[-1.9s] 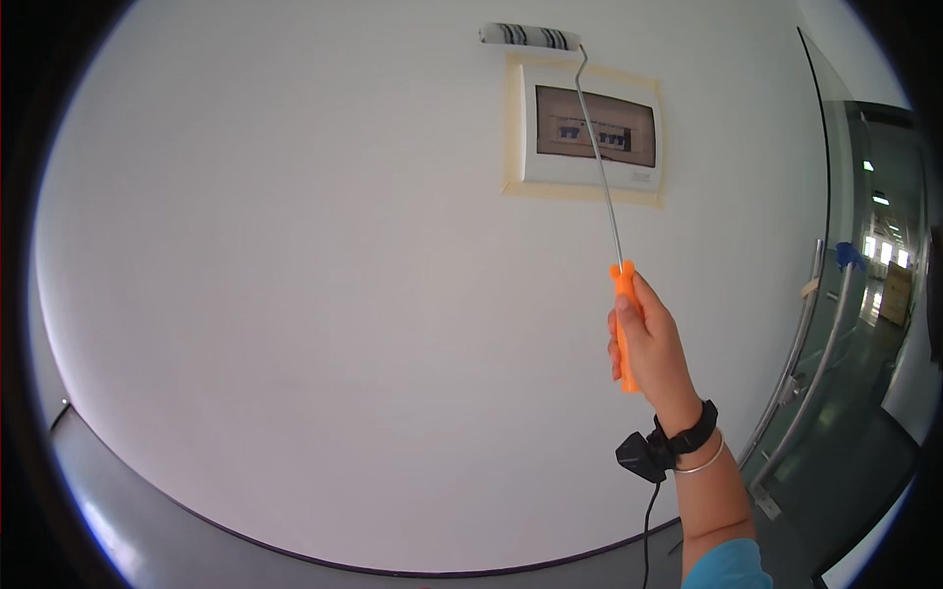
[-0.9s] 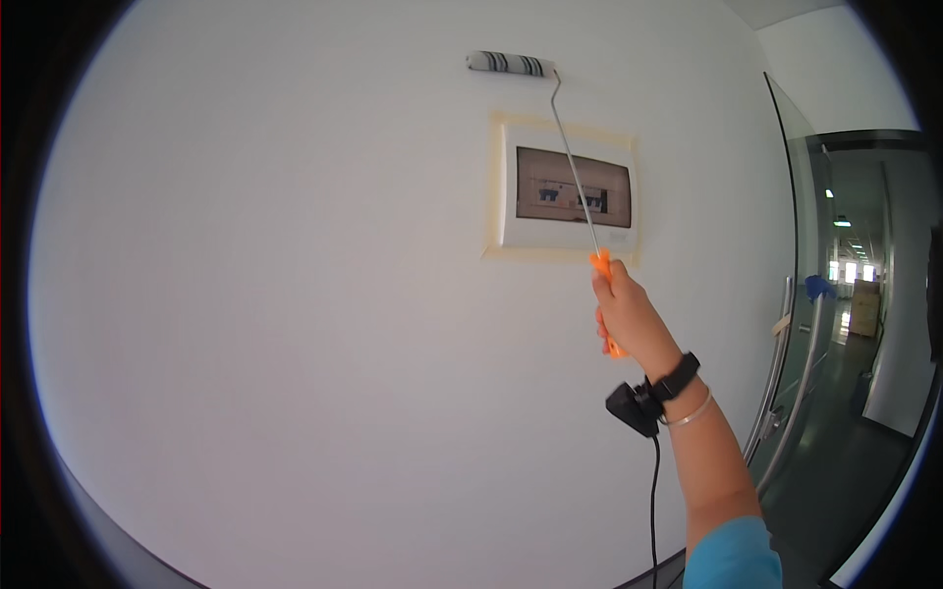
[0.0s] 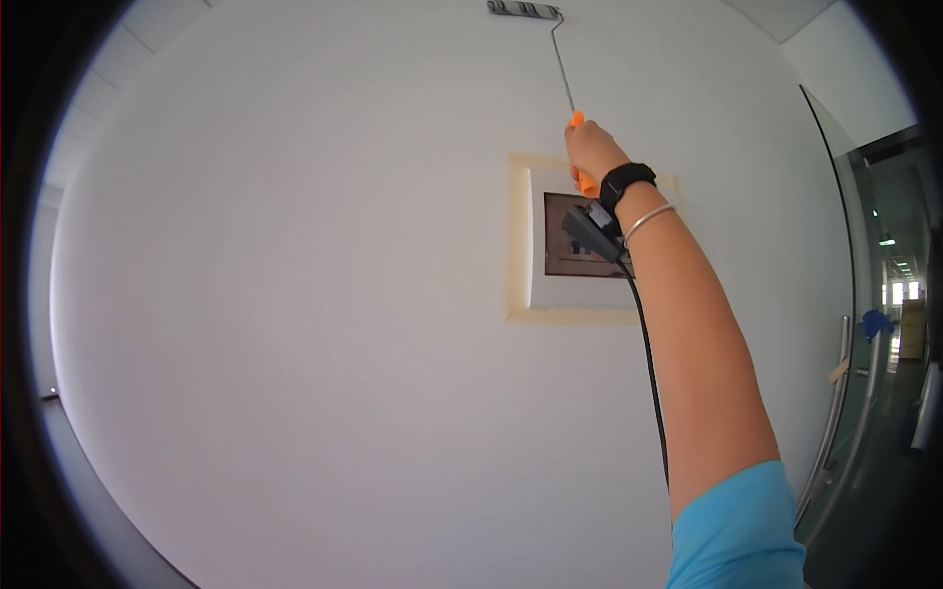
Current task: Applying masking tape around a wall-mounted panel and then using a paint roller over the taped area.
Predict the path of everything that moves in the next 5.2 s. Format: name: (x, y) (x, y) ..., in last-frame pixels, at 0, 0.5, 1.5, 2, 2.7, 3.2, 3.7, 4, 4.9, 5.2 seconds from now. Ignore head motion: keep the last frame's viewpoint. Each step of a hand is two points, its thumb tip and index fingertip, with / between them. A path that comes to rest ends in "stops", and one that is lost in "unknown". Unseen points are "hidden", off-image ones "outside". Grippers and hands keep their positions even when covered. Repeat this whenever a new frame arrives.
paint roller with orange handle: (566, 85) (563, 120) (615, 283) (635, 317) (681, 296) (697, 268) (713, 162) (743, 109) (693, 83) (724, 139)
right hand: (567, 130)/(567, 147) (561, 174)/(572, 191) (624, 386)/(638, 396) (646, 425)/(657, 430) (682, 406)/(679, 399) (718, 377)/(717, 352) (732, 292)/(740, 294) (764, 255)/(761, 260) (700, 160)/(705, 157) (735, 227)/(736, 226)

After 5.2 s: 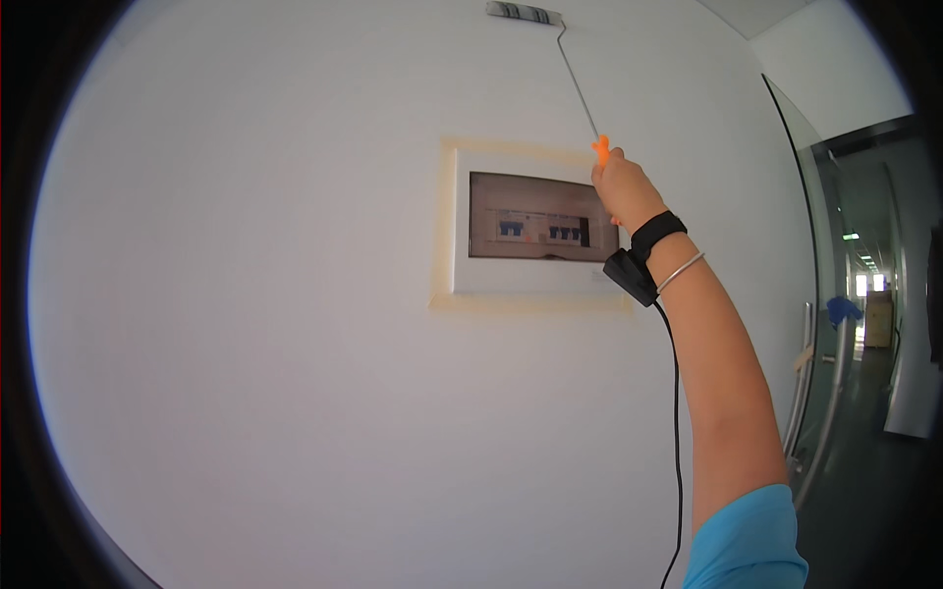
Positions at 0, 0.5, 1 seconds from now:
paint roller with orange handle: (585, 106) (617, 181) (631, 268)
right hand: (603, 167)/(613, 172) (644, 287)/(659, 279) (656, 401)/(673, 384)

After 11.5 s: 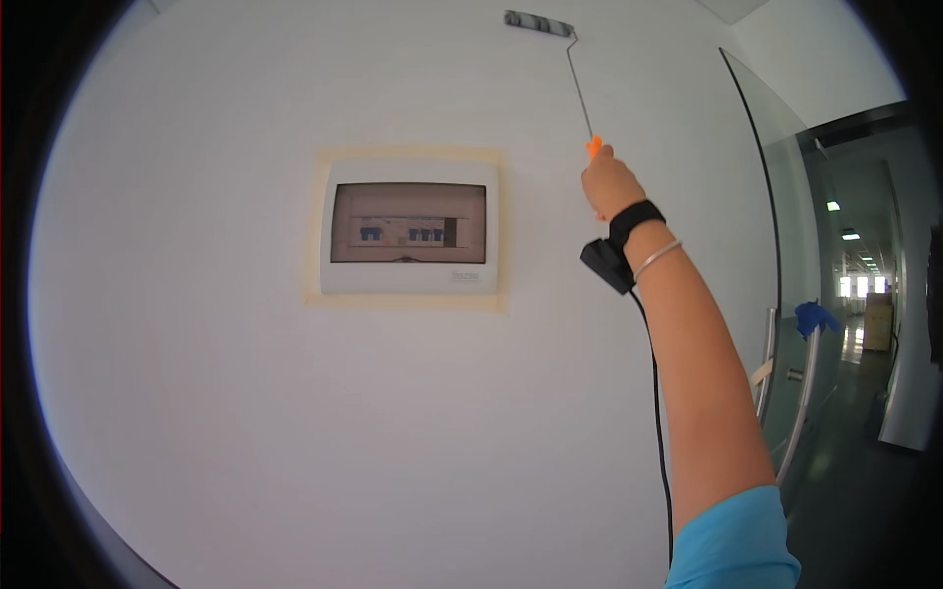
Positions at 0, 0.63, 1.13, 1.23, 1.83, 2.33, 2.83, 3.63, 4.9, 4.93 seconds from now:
paint roller with orange handle: (584, 106) (585, 117) (599, 235) (602, 252) (594, 353) (588, 424) (595, 467) (582, 559) outside outside
right hand: (591, 170)/(600, 161) (593, 182)/(601, 174) (599, 339)/(618, 326) (598, 365)/(618, 351) (582, 479)/(601, 466) (570, 541)/(588, 525) (587, 583)/(606, 566) outside outside outside

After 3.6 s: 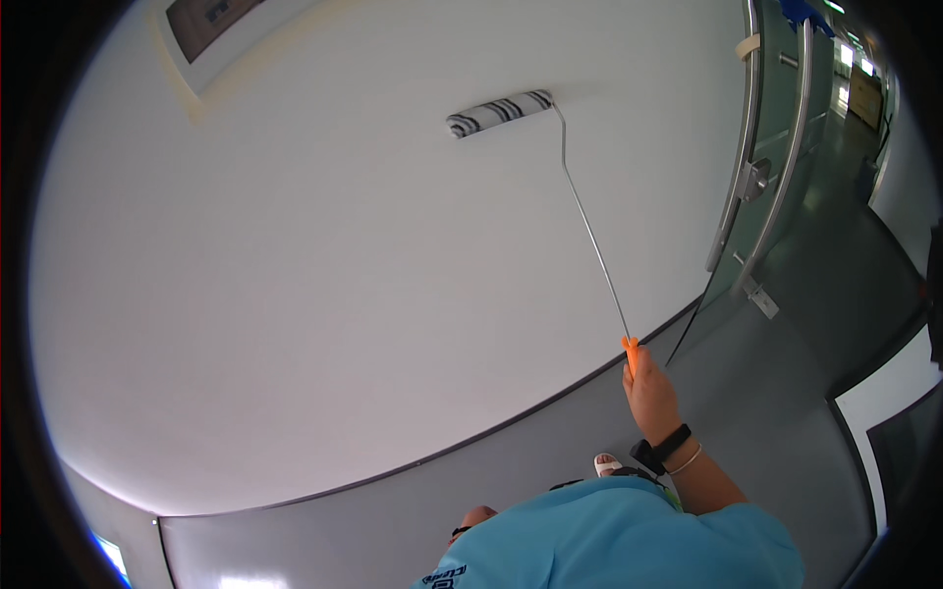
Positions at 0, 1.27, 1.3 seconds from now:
paint roller with orange handle: (597, 250) (614, 350) (613, 350)
right hand: (624, 368)/(637, 354) (642, 436)/(651, 423) (641, 438)/(650, 426)

